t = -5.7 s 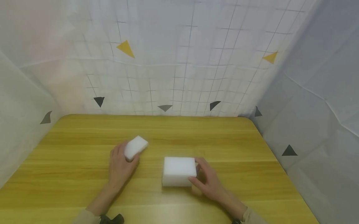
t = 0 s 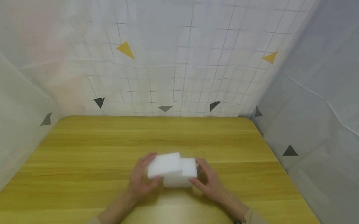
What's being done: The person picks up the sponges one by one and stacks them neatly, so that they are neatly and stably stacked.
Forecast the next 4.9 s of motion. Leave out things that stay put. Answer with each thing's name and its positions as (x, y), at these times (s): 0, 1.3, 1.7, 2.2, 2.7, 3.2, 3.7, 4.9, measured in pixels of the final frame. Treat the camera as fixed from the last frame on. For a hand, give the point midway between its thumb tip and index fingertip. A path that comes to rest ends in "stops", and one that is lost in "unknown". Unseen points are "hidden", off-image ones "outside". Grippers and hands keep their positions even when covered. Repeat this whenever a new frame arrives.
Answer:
white rectangular sponge: (165, 165) (174, 165) (176, 164) (179, 164) stops
left hand: (160, 166) (168, 166) (170, 166) (173, 165) (175, 164) (175, 163) (174, 164) (171, 161)

